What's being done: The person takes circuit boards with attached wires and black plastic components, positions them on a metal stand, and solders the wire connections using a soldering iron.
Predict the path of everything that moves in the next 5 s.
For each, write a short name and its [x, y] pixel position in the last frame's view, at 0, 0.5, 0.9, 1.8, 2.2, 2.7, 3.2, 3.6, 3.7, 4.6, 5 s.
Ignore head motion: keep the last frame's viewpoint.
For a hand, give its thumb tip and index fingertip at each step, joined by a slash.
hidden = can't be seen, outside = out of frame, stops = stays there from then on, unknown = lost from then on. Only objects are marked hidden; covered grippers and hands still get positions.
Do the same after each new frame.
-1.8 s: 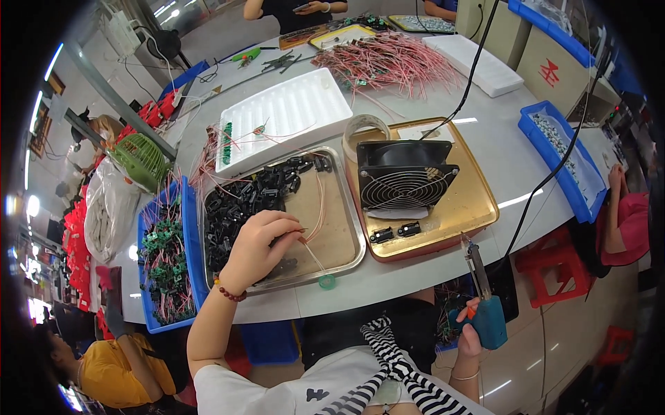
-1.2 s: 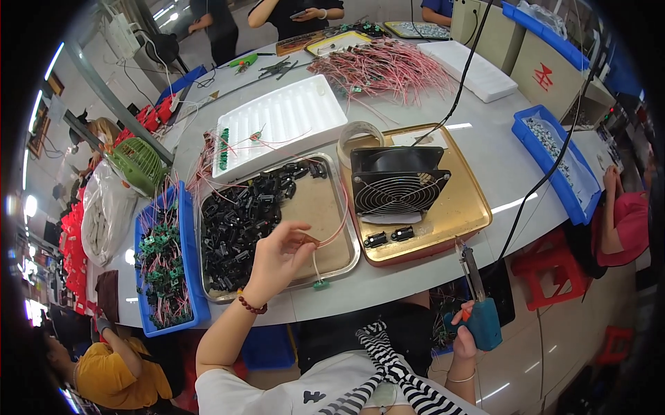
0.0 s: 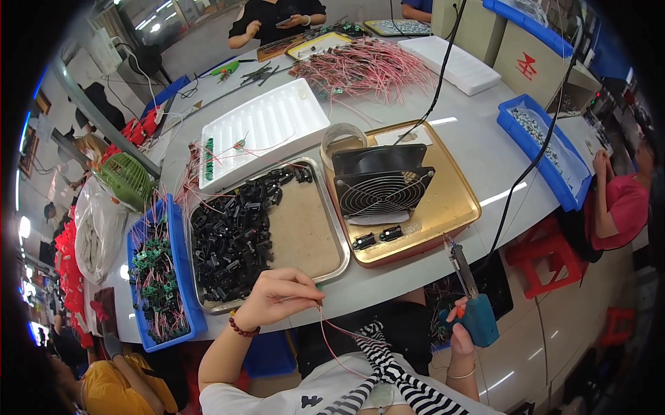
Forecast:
teal soldering gun: [474, 300] [473, 298] [475, 297] [473, 296] [473, 297] [477, 301] [477, 303] [476, 300] [476, 299] [469, 304] [453, 307]
green circuit board with wires: [317, 303] [313, 292] [323, 306] [347, 265] [354, 246] [348, 243] [348, 243] [349, 246] [349, 246] [337, 245] [335, 244]
left hand: [313, 302]/[319, 295] [335, 303]/[328, 299] [342, 292]/[343, 299] [363, 281]/[361, 276] [368, 254]/[373, 249] [363, 250]/[368, 243] [365, 249]/[367, 239] [365, 250]/[367, 245] [367, 251]/[366, 246] [357, 240]/[354, 237] [355, 240]/[350, 235]
right hand: [454, 329]/[461, 301] [456, 325]/[462, 300] [456, 325]/[461, 301] [455, 323]/[459, 300] [454, 325]/[460, 298] [457, 330]/[462, 301] [455, 331]/[462, 302] [455, 329]/[462, 301] [455, 329]/[462, 301] [449, 332]/[455, 304] [433, 331]/[437, 310]

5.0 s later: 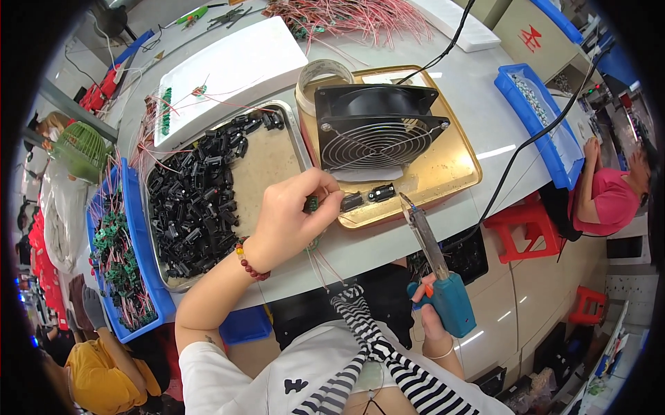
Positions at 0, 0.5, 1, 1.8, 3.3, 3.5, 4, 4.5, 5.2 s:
teal soldering gun: [444, 278] [448, 274] [451, 271] [456, 264] [453, 269] [451, 270] [450, 271] [426, 281] [422, 282]
green circuit board with wires: [312, 205] [314, 258] [313, 258] [314, 266] [310, 245] [311, 244] [308, 245] [309, 244] [311, 254]
left hand: [337, 200]/[331, 194] [348, 212]/[354, 198] [349, 211]/[355, 198] [347, 213]/[348, 207] [323, 218]/[320, 213] [328, 211]/[325, 212] [330, 212]/[321, 215] [338, 200]/[333, 195] [343, 199]/[340, 195]
right hand: [422, 305]/[426, 280] [426, 302]/[430, 275] [429, 301]/[433, 272] [433, 295]/[437, 266] [428, 302]/[433, 270] [425, 303]/[431, 272] [426, 302]/[430, 273] [403, 306]/[409, 288] [399, 309]/[403, 298]

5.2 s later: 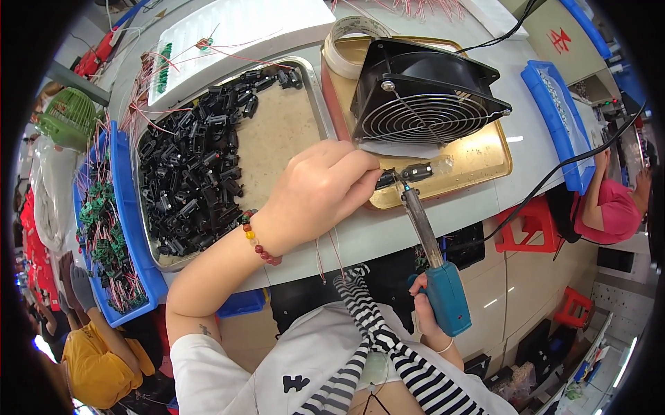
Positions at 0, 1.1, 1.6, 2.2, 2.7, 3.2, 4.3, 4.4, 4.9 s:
teal soldering gun: [437, 269] [441, 265] [451, 268] [450, 268] [453, 268] [448, 271] [441, 268] stops
green circuit board with wires: [330, 234] [330, 236] [330, 235] [329, 234] [322, 220] [326, 220] [325, 225] stops
left hand: [372, 174]/[370, 169] [371, 177]/[365, 171] [373, 175]/[371, 171] [372, 175]/[370, 170] [354, 205]/[357, 185] [338, 202]/[357, 189] [351, 179]/[352, 171] stops
right hand: [412, 295]/[417, 284] [415, 293]/[419, 279] [424, 296]/[427, 273] [423, 296]/[428, 270] [426, 297]/[432, 270] [427, 295]/[429, 276] [420, 290]/[425, 280] [420, 290]/[425, 280] [418, 291]/[426, 275]

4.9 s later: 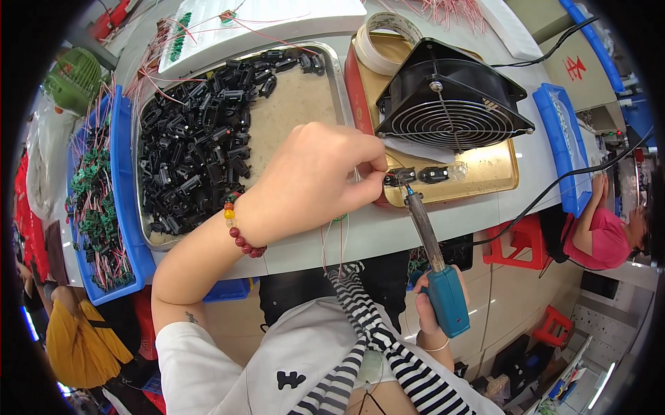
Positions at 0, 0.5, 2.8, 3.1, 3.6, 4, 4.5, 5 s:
teal soldering gun: [439, 272] [443, 269] [451, 274] [451, 274] [452, 273] [453, 275] [466, 271] [479, 267]
green circuit board with wires: [338, 218] [338, 218] hidden hidden hidden [338, 213] [359, 180] [403, 166]
right hand: [417, 293]/[426, 278] [417, 293]/[420, 284] [420, 295]/[423, 281] [426, 298]/[430, 272] [429, 297]/[432, 270] [429, 297]/[431, 271] [442, 298]/[447, 269] [454, 292]/[461, 262]

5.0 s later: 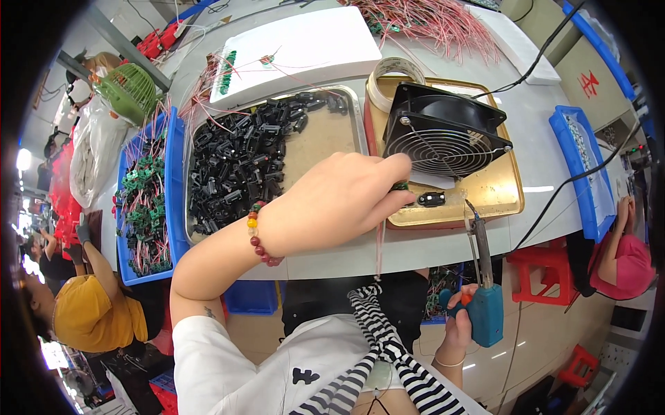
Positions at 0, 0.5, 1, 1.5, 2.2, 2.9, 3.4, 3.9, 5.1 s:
teal soldering gun: [486, 290] [486, 293] [480, 290] [478, 284] [473, 284] [471, 281] [471, 280] hidden [479, 280]
green circuit board with wires: [399, 188] [362, 192] [277, 194] [231, 183] [231, 193] [238, 196] [239, 195] [133, 108] [159, 153]
black plastic component: [409, 200] [394, 196] [327, 206] [270, 212] [274, 218] [280, 220] [280, 219] [161, 109] hidden
left hand: [404, 201]/[389, 184] [372, 201]/[359, 190] [285, 210]/[281, 198] [236, 192]/[238, 190] [238, 203]/[235, 200] [246, 207]/[244, 204] [247, 207]/[244, 203] [126, 102]/[131, 99] [156, 151]/[153, 160]
right hand: [460, 314]/[469, 286] [460, 316]/[471, 289] [457, 315]/[467, 290] [452, 312]/[462, 285] [451, 309]/[460, 285] stops

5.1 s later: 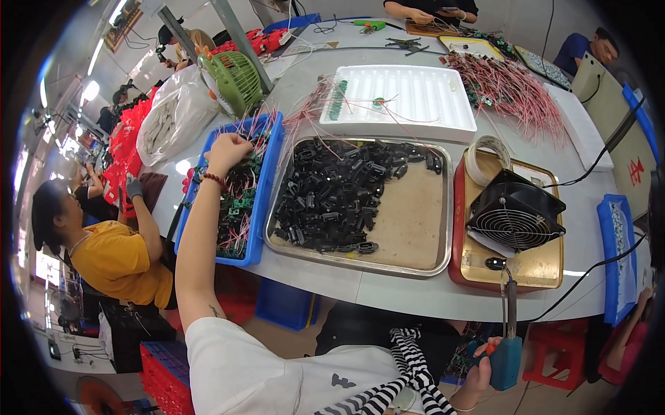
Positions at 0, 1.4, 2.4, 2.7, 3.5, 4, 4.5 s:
teal soldering gun: [509, 339] [509, 347] [506, 348] [503, 348] stops
green circuit board with wires: [379, 102] [379, 102] [373, 98] [381, 88] [424, 263] [420, 265] [407, 263]
left hand: [250, 143]/[244, 150] [395, 82]/[387, 73] [378, 98]/[383, 88] [398, 87]/[407, 84] [418, 240]/[437, 229] [426, 273]/[426, 261] [417, 270]/[417, 259]
right hand: [482, 360]/[498, 336] [489, 365]/[498, 347] [486, 364]/[491, 347] stops

